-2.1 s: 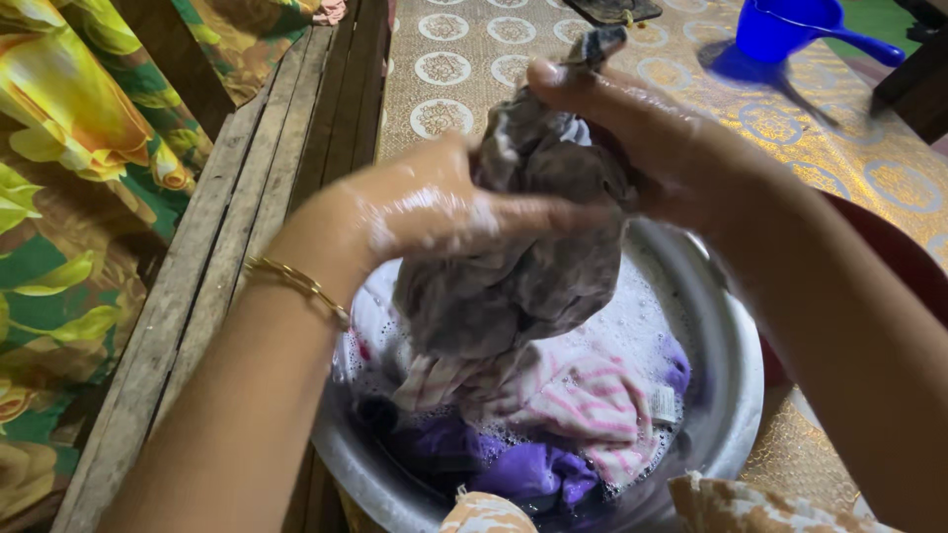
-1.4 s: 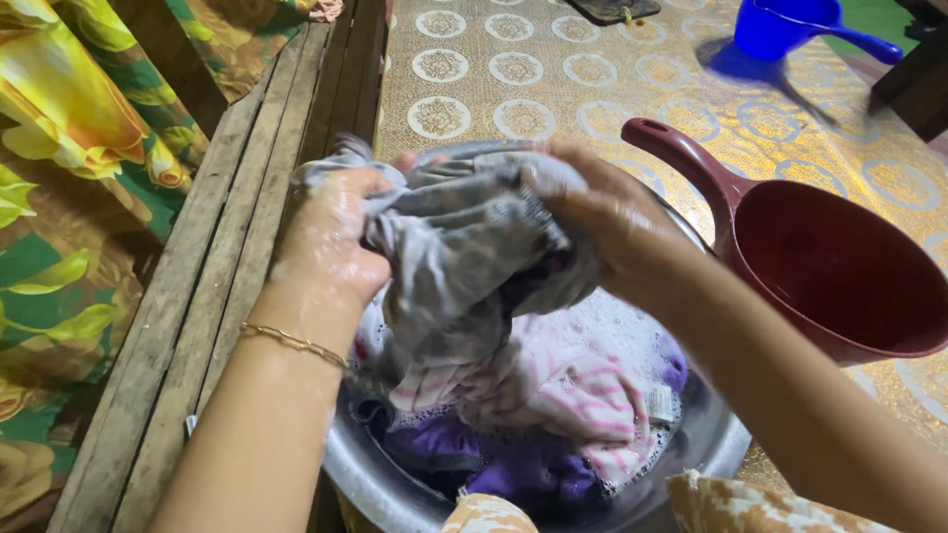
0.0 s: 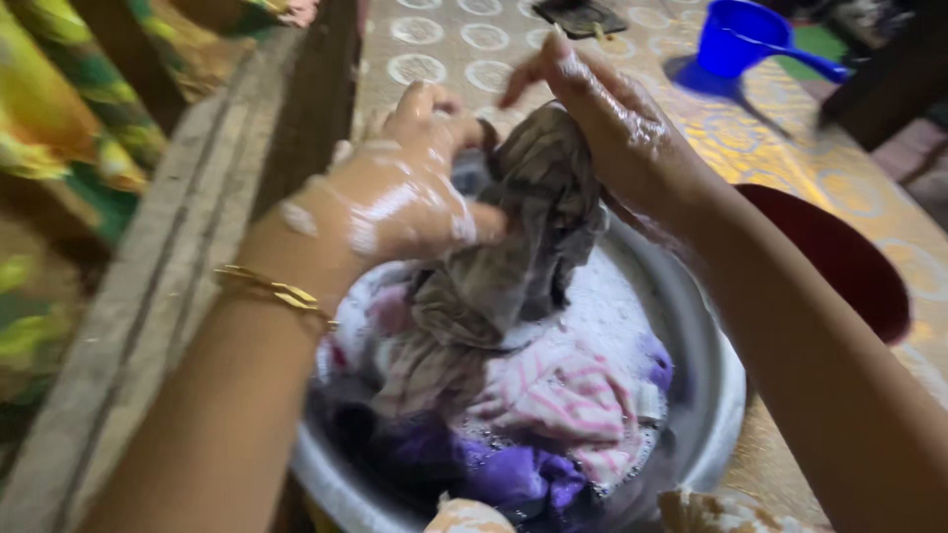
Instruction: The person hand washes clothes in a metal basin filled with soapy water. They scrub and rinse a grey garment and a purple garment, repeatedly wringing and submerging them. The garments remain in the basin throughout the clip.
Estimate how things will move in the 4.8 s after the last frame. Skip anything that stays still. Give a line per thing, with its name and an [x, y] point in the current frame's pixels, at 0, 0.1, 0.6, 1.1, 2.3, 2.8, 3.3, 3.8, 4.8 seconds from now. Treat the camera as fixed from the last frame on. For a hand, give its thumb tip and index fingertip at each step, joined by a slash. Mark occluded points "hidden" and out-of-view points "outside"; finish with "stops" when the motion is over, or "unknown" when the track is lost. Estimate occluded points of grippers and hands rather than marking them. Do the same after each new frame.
grey garment with leopard print: [518, 237] [519, 248] [471, 196] [469, 273] [461, 209] [446, 235] [458, 279] [499, 236] [446, 243]
left hand: [503, 191]/[461, 172] [521, 184]/[486, 167] [307, 33]/[335, 36] [396, 79]/[434, 131] [399, 77]/[438, 63] [396, 110]/[439, 127] [473, 108]/[469, 136] [527, 190]/[504, 132] [433, 95]/[466, 90]
right hand: [559, 66]/[517, 111] [574, 97]/[540, 107] [583, 170]/[552, 181] [438, 156]/[432, 90] [535, 227]/[525, 228] [383, 72]/[414, 31] [437, 85]/[454, 80] [539, 31]/[508, 73] [392, 122]/[425, 120]

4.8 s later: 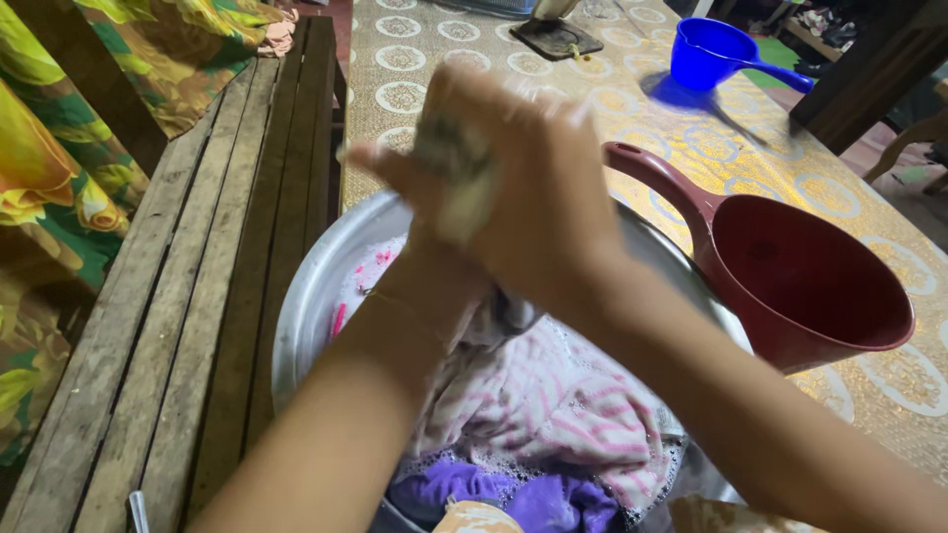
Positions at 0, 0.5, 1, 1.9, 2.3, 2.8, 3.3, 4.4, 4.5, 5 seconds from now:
grey garment with leopard print: [481, 259] [512, 289] [530, 231] [483, 212] [493, 202] [551, 228] [472, 211] [500, 251] [510, 252] [494, 209]
left hand: [458, 116]/[492, 111] [453, 108]/[511, 122] [495, 161]/[494, 121] [432, 112]/[496, 125] [428, 146]/[478, 167] [592, 169]/[504, 97] outside/[417, 4] [466, 129]/[501, 150] [495, 146]/[498, 153] [518, 102]/[528, 81]
right hand: [438, 142]/[468, 139] [495, 128]/[515, 155] [586, 80]/[561, 56] [464, 189]/[482, 143] [475, 178]/[498, 203] [630, 29]/[542, 81] [530, 254]/[500, 223] [496, 139]/[525, 157] [517, 130]/[543, 156] [543, 185]/[552, 122]

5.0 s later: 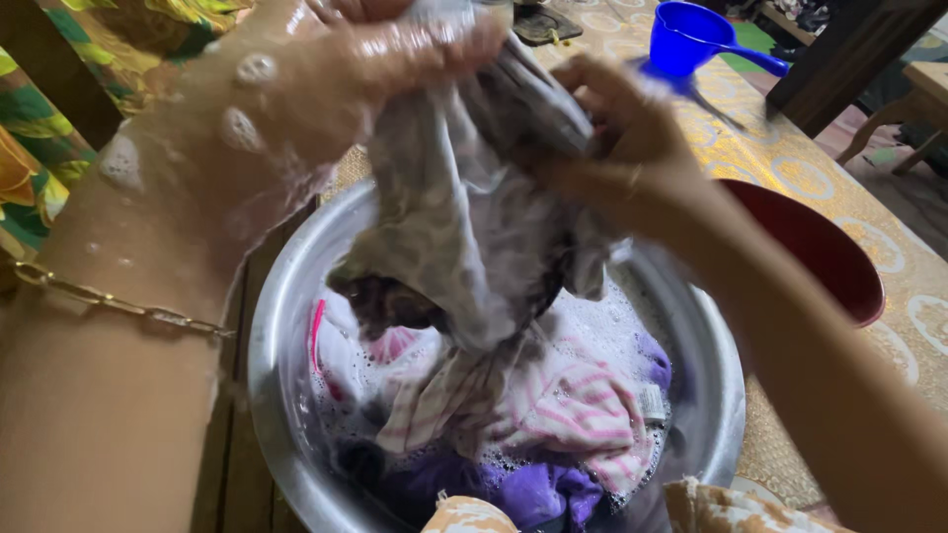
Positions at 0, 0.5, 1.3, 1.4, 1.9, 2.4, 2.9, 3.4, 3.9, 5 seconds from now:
grey garment with leopard print: [467, 200] [453, 219] [483, 288] [485, 273] [492, 238] [412, 206] [452, 290] [453, 312] [514, 246] [463, 271]
left hand: [485, 88]/[496, 66] [308, 40]/[347, 52] [421, 83]/[455, 113] [427, 79]/[459, 122] [506, 216]/[483, 183] [287, 10]/[325, 12] [412, 92]/[433, 113] [416, 112]/[445, 133] [456, 247]/[371, 128] [412, 106]/[460, 102]
right hand: [515, 174]/[523, 108] [535, 153]/[526, 107] [427, 95]/[459, 90] [446, 99]/[477, 93] [499, 119]/[476, 99] [495, 220]/[480, 209] [357, 172]/[383, 139] [366, 160]/[418, 187] [479, 85]/[486, 90] [386, 123]/[399, 79]

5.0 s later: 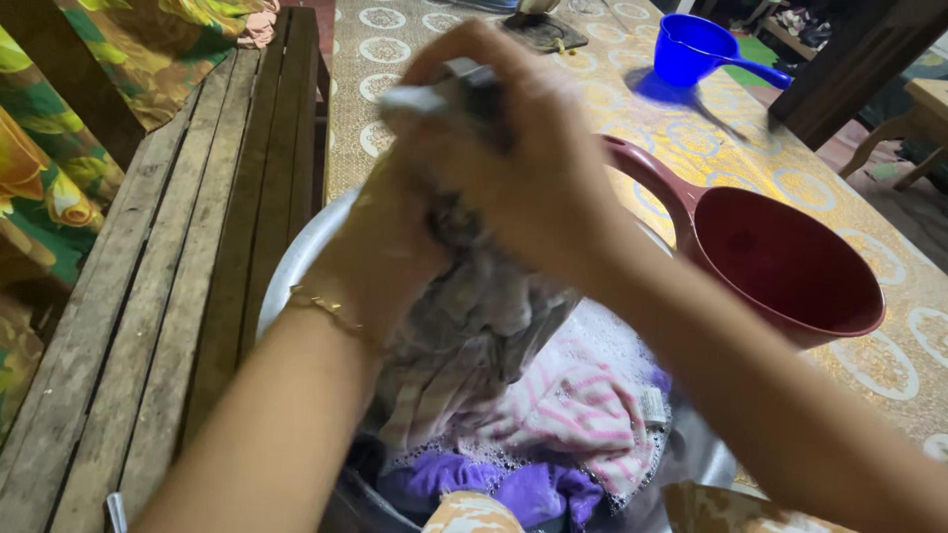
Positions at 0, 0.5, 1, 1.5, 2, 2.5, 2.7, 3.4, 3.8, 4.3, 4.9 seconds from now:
grey garment with leopard print: [474, 266] [502, 252] [513, 259] [474, 243] [478, 242] [477, 254] [479, 254] [513, 235] [467, 204] [512, 217] [488, 281]
left hand: [428, 103]/[475, 101] [440, 94]/[474, 122] [488, 130]/[501, 175] [508, 120]/[518, 111] [363, 121]/[396, 124] [413, 129]/[451, 139] [413, 144]/[445, 165] [547, 190]/[502, 128] [466, 51]/[463, 47] [410, 70]/[455, 88] [521, 107]/[514, 121]
right hand: [407, 117]/[421, 74] [474, 93]/[479, 79] [500, 100]/[501, 127] [514, 212]/[488, 158] [528, 168]/[520, 104] [427, 147]/[460, 147] [457, 118]/[478, 148] [520, 77]/[520, 103] [537, 252]/[518, 200] [487, 61]/[502, 36] [458, 122]/[474, 128]

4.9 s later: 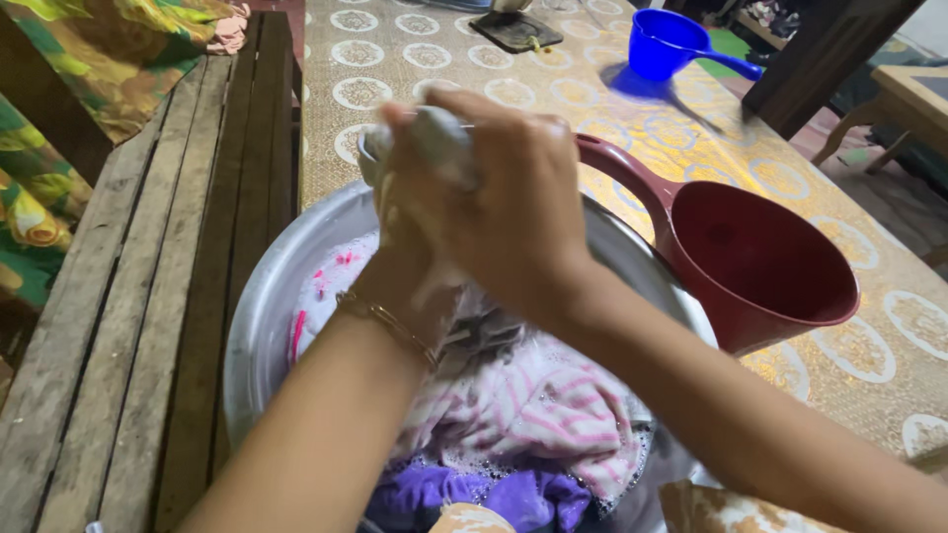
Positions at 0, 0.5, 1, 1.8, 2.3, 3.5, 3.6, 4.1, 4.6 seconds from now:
grey garment with leopard print: [467, 281] [514, 193] [535, 215] [482, 280] [505, 244] [398, 181] [426, 167] [495, 236] [492, 206]
left hand: [493, 104]/[487, 117] [426, 107]/[407, 143] [525, 219]/[487, 171] [397, 107]/[467, 120] [557, 193]/[448, 134] [469, 130]/[459, 123] [440, 121]/[432, 125] [412, 65]/[431, 75] [344, 33]/[382, 58]
right hand: [426, 122]/[444, 126] [662, 43]/[632, 86] outside [414, 88]/[454, 127] outside/[519, 47] [396, 175]/[393, 87] [417, 168]/[431, 109] [487, 166]/[497, 171] [590, 166]/[547, 157]

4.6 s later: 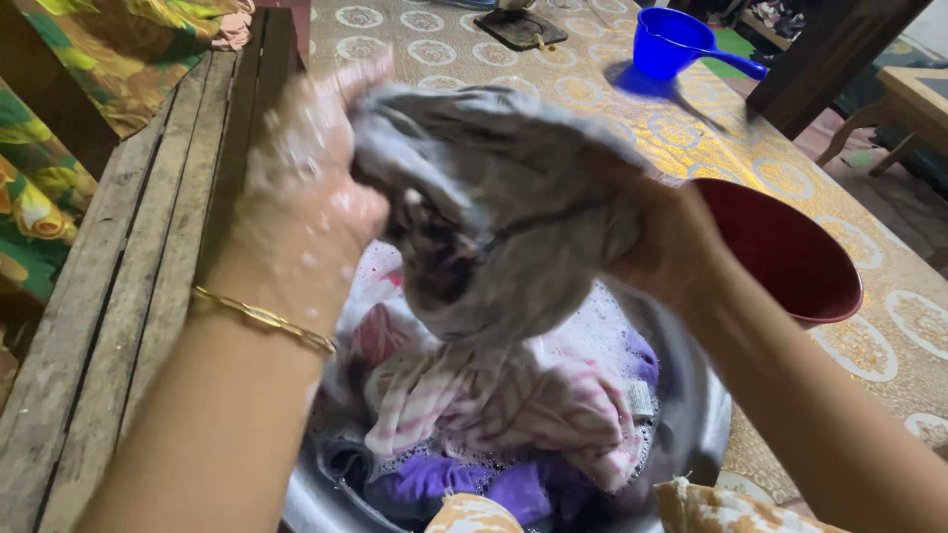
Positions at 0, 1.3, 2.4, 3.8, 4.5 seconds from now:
grey garment with leopard print: [496, 207] [538, 199] [498, 229] [482, 230] [466, 267]
left hand: [352, 37]/[389, 61] [505, 268]/[464, 224] [442, 104]/[473, 143] [420, 93]/[462, 123] [506, 228]/[444, 186]
right hand: [593, 168]/[551, 159] [553, 92]/[507, 37] [472, 139]/[473, 108] [457, 110]/[464, 119] [487, 167]/[469, 129]

